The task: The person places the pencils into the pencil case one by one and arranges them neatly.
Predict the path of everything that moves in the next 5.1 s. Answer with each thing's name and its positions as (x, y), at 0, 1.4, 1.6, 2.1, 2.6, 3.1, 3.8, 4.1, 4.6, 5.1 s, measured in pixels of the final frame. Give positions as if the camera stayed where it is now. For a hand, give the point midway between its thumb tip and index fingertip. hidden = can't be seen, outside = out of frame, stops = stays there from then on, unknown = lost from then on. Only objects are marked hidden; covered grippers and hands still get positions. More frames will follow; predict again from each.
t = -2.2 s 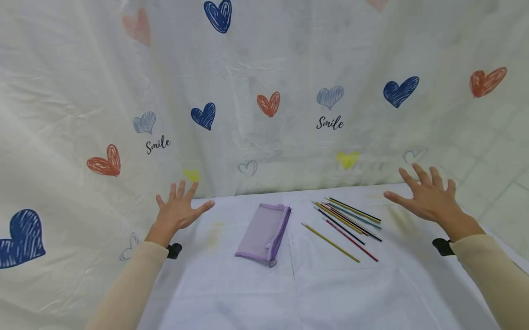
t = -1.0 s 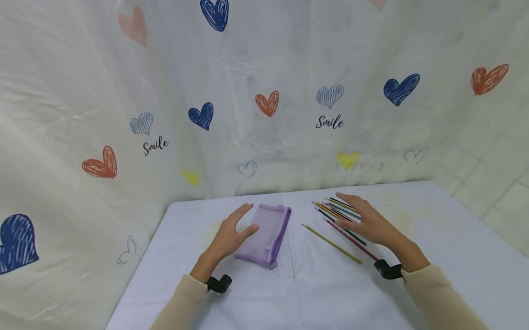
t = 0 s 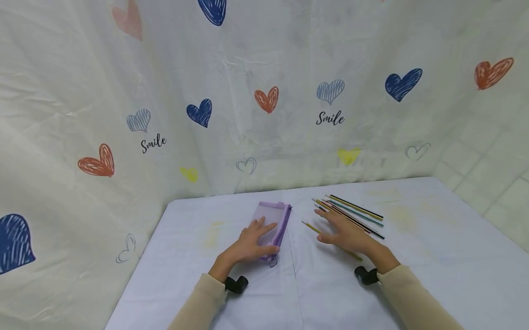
yellow pencil: (331, 240) (331, 241) (331, 241) (331, 242) (329, 239) (323, 238) (310, 237) (304, 235) (296, 232) (291, 230)
right hand: (324, 224) (329, 239) (329, 240) (330, 240) (329, 235) (322, 231) (310, 230) (304, 227) (297, 223) (294, 224)

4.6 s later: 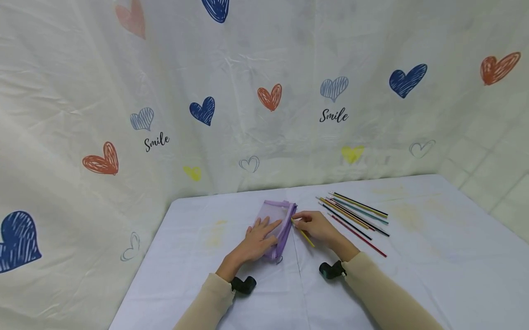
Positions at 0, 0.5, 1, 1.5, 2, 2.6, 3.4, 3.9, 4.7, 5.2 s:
yellow pencil: (300, 230) (295, 228) (288, 229) (283, 233) (283, 234) (284, 228) (276, 227) (274, 228) stops
right hand: (301, 221) (297, 222) (293, 222) (293, 226) (295, 244) (292, 232) (284, 232) (287, 228) (293, 223) (335, 211)

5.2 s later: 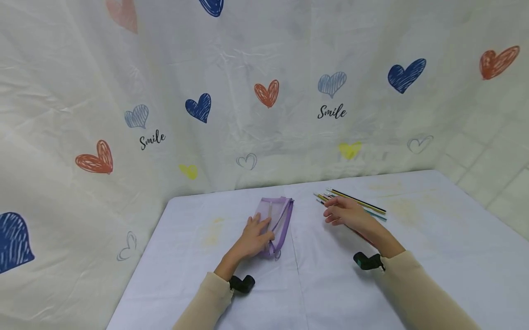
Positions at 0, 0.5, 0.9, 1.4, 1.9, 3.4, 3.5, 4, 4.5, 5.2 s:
red pencil: (356, 232) (356, 232) (356, 232) (356, 232) (355, 233) (349, 225) (348, 224) (343, 222) (331, 228) (308, 227)
right hand: (333, 208) (356, 208) (359, 217) (357, 226) (357, 232) (351, 223) (349, 221) (343, 218) (332, 222) (310, 223)

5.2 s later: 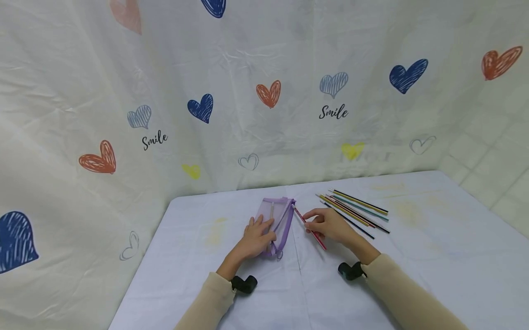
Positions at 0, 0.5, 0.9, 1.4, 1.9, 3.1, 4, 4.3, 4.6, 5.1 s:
red pencil: (310, 227) (299, 227) (291, 225) (289, 225) (284, 224) (277, 225) (272, 227) stops
right hand: (312, 223) (300, 220) (295, 220) (292, 219) (290, 219) (287, 223) (295, 222) (315, 215) (342, 208) (354, 209)

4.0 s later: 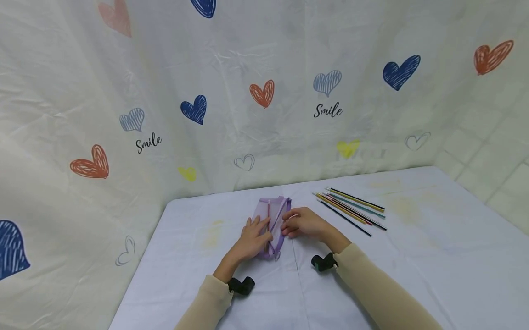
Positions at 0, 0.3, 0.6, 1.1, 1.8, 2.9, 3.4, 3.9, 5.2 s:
dark blue pencil: (345, 219) (345, 219) (345, 219) (345, 219) (345, 219) (345, 221) (345, 220) (342, 218) (318, 223)
right hand: (291, 222) (311, 215) (339, 206) (351, 207) (351, 217) (353, 225) (353, 223) (349, 221) (325, 223)

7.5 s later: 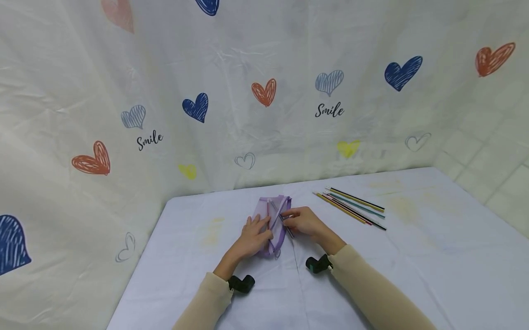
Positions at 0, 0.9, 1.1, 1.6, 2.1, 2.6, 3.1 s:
dark blue pencil: (283, 221) (274, 225) (271, 225) (268, 225) stops
right hand: (289, 220) (283, 224) (283, 224) (283, 222) (295, 220) (319, 217) (333, 213)

